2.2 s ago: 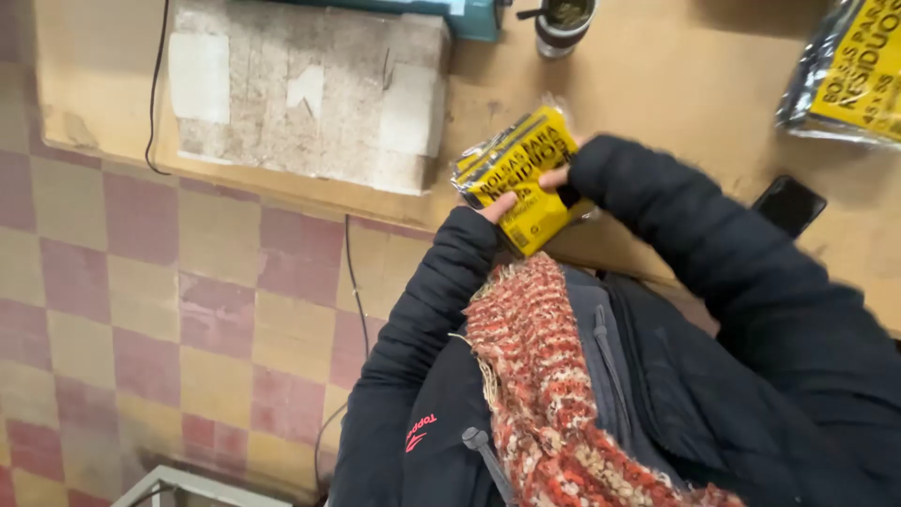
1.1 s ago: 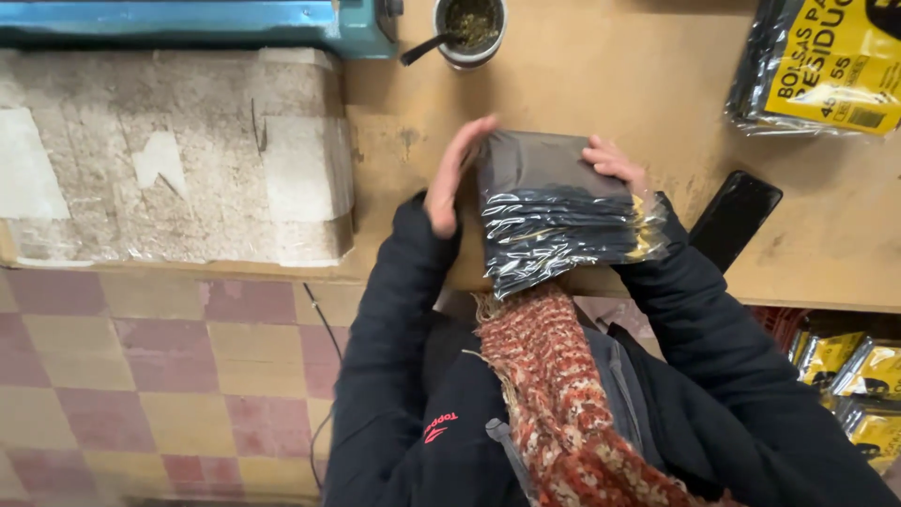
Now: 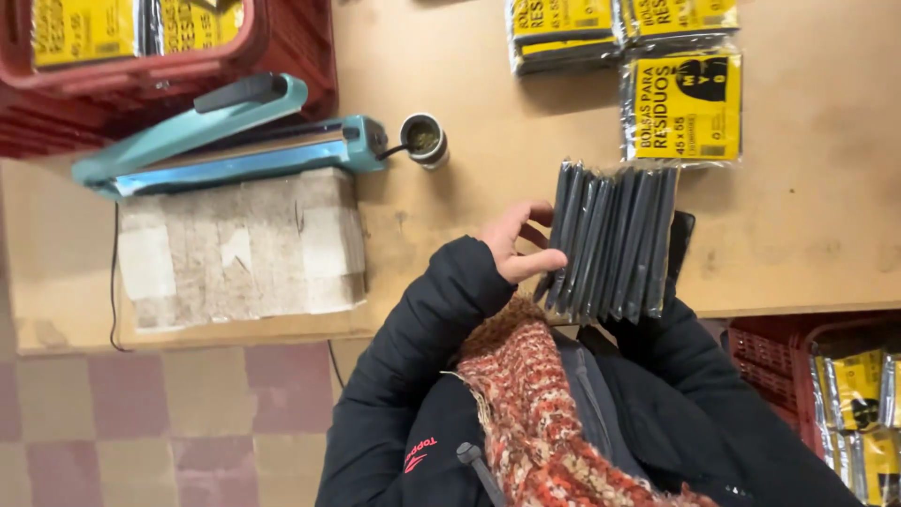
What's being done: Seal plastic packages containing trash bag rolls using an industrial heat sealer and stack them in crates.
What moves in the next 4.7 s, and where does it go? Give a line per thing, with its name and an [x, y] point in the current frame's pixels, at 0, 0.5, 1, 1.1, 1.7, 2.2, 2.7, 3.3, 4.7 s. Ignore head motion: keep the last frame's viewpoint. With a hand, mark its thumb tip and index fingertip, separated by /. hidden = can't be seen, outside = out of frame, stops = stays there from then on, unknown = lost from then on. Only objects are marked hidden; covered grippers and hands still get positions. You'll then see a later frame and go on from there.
stack of yellow trash bag packages: [611, 242] [685, 260] [745, 272] [746, 269] [763, 255] [758, 244] [800, 254] [753, 247] [651, 130]
left hand: [559, 259]/[558, 211] [612, 256]/[612, 199] [649, 261]/[662, 204] [652, 258]/[667, 196] [659, 240]/[696, 197] [660, 238]/[703, 210] [713, 263]/[725, 230] [676, 260]/[656, 181] [498, 285]/[505, 278]
right hand: [572, 188]/[573, 140] [640, 238]/[644, 195] [674, 266]/[678, 223] [676, 271]/[678, 228] [703, 285]/[703, 242] [708, 286]/[705, 242] [704, 239]/[699, 193] [713, 251]/[706, 209] [670, 59]/[674, 49]

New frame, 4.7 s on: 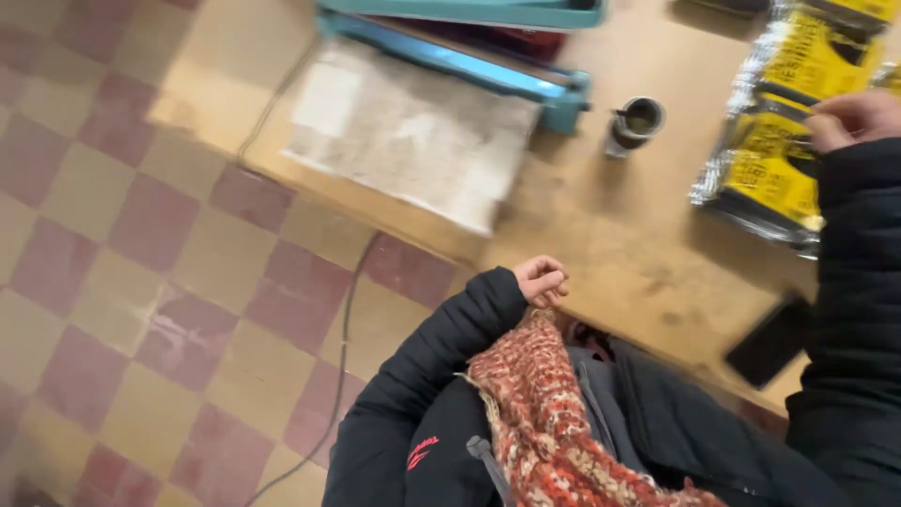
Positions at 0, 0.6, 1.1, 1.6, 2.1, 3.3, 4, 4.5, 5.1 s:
stack of yellow trash bag packages: hidden hidden outside outside outside [512, 41] [384, 132] [369, 112] [369, 112]
left hand: [555, 276]/[560, 276] [492, 230]/[495, 220] [455, 198]/[457, 191] [491, 166]/[488, 156] outside [459, 46]/outside [357, 134]/[337, 108] outside outside
right hand: [805, 123]/[810, 117] outside outside outside outside [599, 127]/[575, 107] [472, 164]/[458, 154] [658, 86]/[669, 72] [630, 127]/[634, 95]

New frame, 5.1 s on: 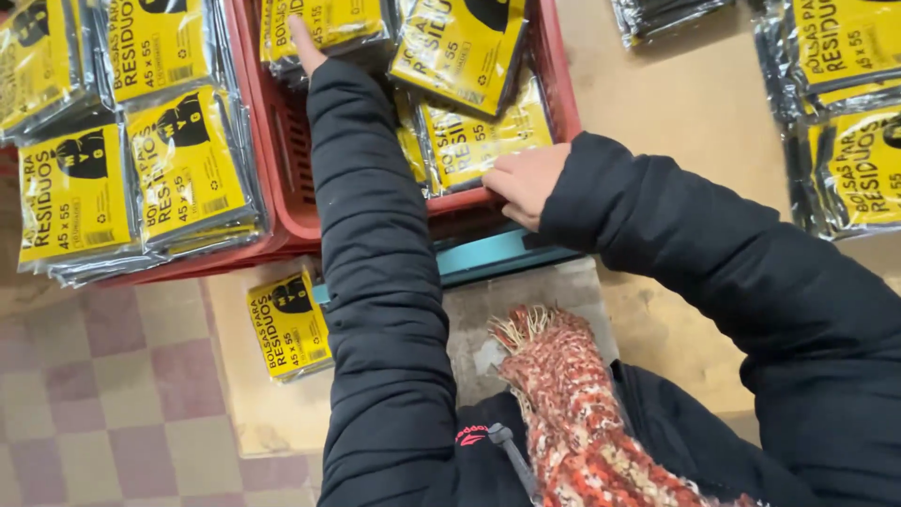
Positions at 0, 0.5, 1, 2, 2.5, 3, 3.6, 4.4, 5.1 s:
stack of yellow trash bag packages: [327, 28] [327, 32] [312, 33] [327, 502] outside [310, 480] stops
yellow trash bag package: hidden hidden hidden hidden hidden [389, 445] [428, 465] [479, 354] [488, 346]
teal heat sealer: [479, 259] [479, 259] [479, 259] [479, 259] [479, 259] [479, 259] [479, 259] [479, 259] [492, 293]
left hand: [288, 24]/outside [310, 14]/[331, 20] [287, 38]/[300, 12] outside/[340, 469] [351, 494]/[345, 505] [360, 413]/[345, 413] [387, 498]/[383, 500] [429, 315]/[417, 324] [432, 316]/[425, 320]
right hand: [508, 216]/[498, 191] [514, 196]/[487, 170] [508, 218]/[495, 184] [385, 436]/[397, 382] [417, 488]/[393, 455] [430, 502]/[405, 462] [483, 414]/[478, 385] [516, 314]/[521, 307] [487, 284]/[501, 267]

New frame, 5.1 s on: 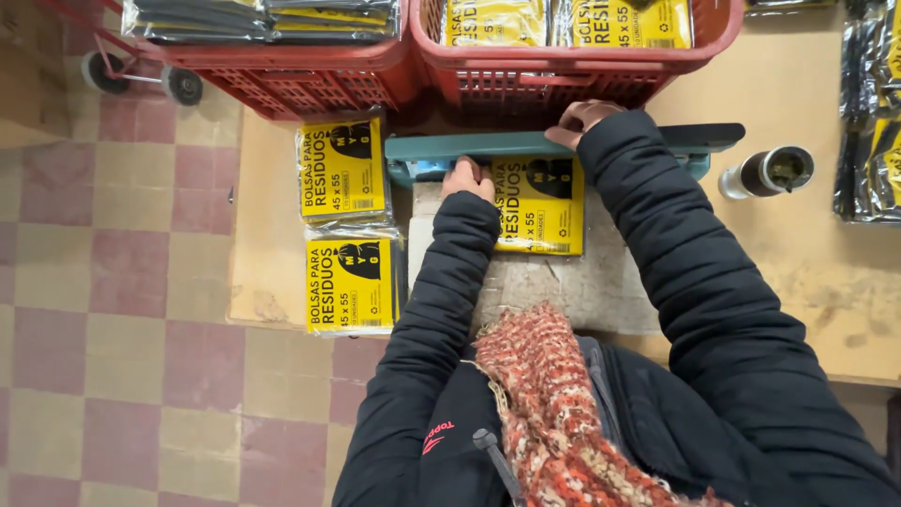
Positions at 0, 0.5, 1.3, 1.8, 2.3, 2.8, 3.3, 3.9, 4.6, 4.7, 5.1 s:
yellow trash bag package: [536, 204] [545, 204] [545, 204] [545, 204] [556, 195] [698, 224] [778, 279] stops
yellow trash bag package: hidden hidden [345, 169] [352, 167] [322, 147] [517, 235] [559, 235] [551, 219] [554, 222] [557, 223] [558, 216]
teal heat sealer: [552, 148] [555, 147] [560, 149] [565, 151] [582, 140] [582, 140] [582, 140] [582, 140] [574, 166] [575, 165] [579, 160]
left hand: [484, 168]/[475, 171] [441, 209]/[431, 213] [304, 164]/[290, 171] [307, 153]/[302, 151] [284, 170]/[280, 163] [455, 239]/[454, 235] [497, 220]/[499, 215] [503, 191]/[498, 190] [506, 193]/[498, 192] [506, 195]/[498, 194] [340, 170]/[332, 178]
right hand: [549, 136]/[564, 123] [551, 138]/[565, 125] [559, 135]/[575, 124] [565, 130]/[577, 122] [579, 175]/[600, 151] [734, 222]/[746, 198] [639, 225]/[628, 208] [591, 171]/[611, 164] [559, 153]/[579, 138] stops

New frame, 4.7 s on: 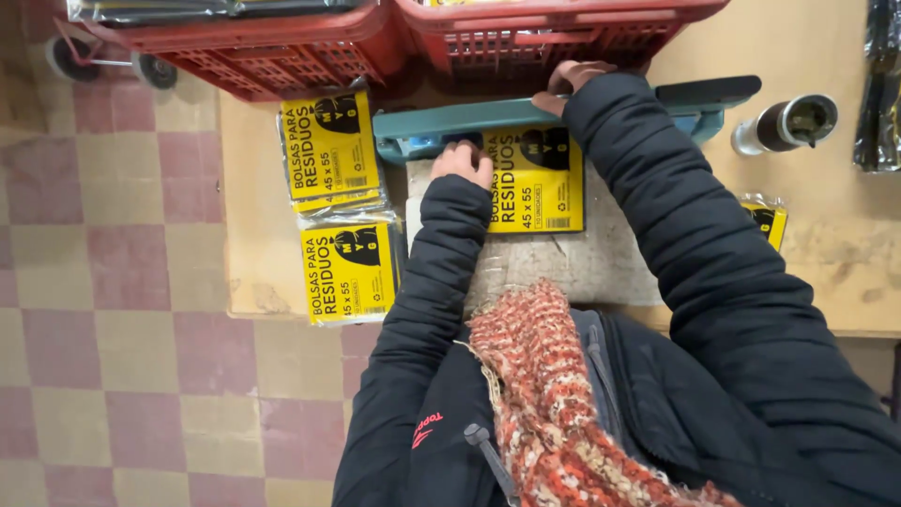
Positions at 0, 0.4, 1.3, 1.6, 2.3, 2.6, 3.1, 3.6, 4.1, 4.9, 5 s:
yellow trash bag package: [535, 179] [531, 170] [531, 170] [531, 170] [616, 161] [738, 215] [763, 225] stops
yellow trash bag package: [329, 144] [329, 144] [317, 132] [321, 146] [530, 214] [577, 219] [548, 221] [520, 190] [525, 182] stops
left hand: [482, 153]/[475, 153] [307, 140]/[299, 149] [261, 119]/[256, 113] [288, 137]/[278, 139] [417, 222]/[414, 212] [465, 214]/[460, 203] [469, 208]/[467, 202] [466, 160]/[461, 159] [468, 153]/[463, 150] [352, 158]/[350, 167] [295, 163]/[284, 168]
right hand: [536, 100]/[556, 82] [536, 96]/[553, 83] [538, 90]/[555, 76] [554, 85]/[560, 78] [649, 156]/[671, 133] [783, 201]/[792, 189] [613, 221]/[604, 190] [556, 139]/[578, 124] [527, 87]/[542, 73] [532, 107]/[548, 92] [531, 106]/[547, 92]

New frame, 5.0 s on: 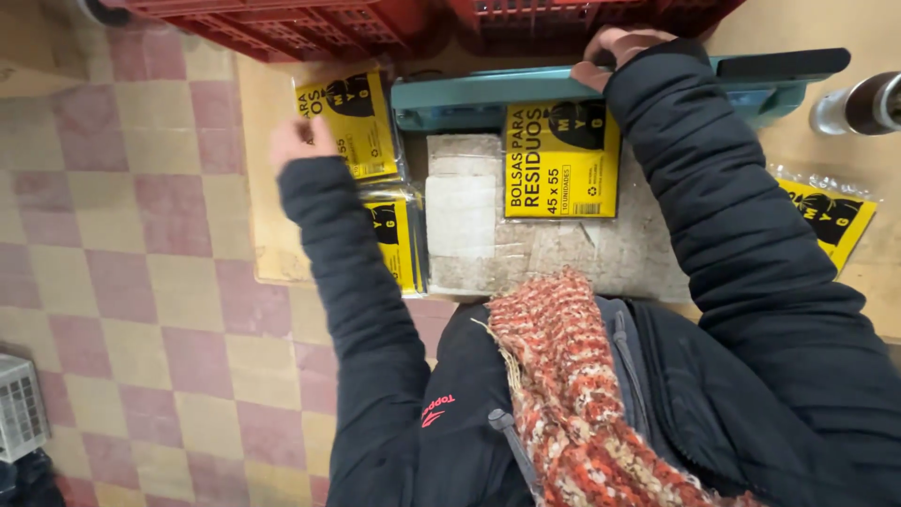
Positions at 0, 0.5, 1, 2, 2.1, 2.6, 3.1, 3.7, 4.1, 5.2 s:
yellow trash bag package: [562, 159] [562, 159] [562, 159] [726, 167] [786, 201] [845, 243] stops
yellow trash bag package: [346, 125] [345, 124] [342, 113] [499, 219] [525, 215] [569, 208] [565, 159] [573, 148] [573, 157] [577, 170]
teal heat sealer: [597, 92] [599, 96] [603, 90] [623, 96] [623, 96] [623, 96] [623, 96] [613, 80] [599, 91] [606, 103]
left hand: [318, 119]/[308, 124] [302, 118]/[292, 124] [287, 102]/[282, 105] [401, 203]/[400, 196] [433, 204]/[432, 198] [498, 183]/[498, 178] [509, 125]/[505, 121] [518, 115]/[512, 113] [520, 121]/[515, 121] [306, 127]/[298, 128]
right hand: [576, 71]/[595, 56] [576, 72]/[596, 57] [582, 58]/[599, 45] [776, 152]/[800, 127] [836, 189]/[851, 161] [646, 206]/[641, 166] [623, 99]/[639, 96] [584, 31]/[607, 15] [579, 70]/[611, 49] [584, 84]/[617, 57]

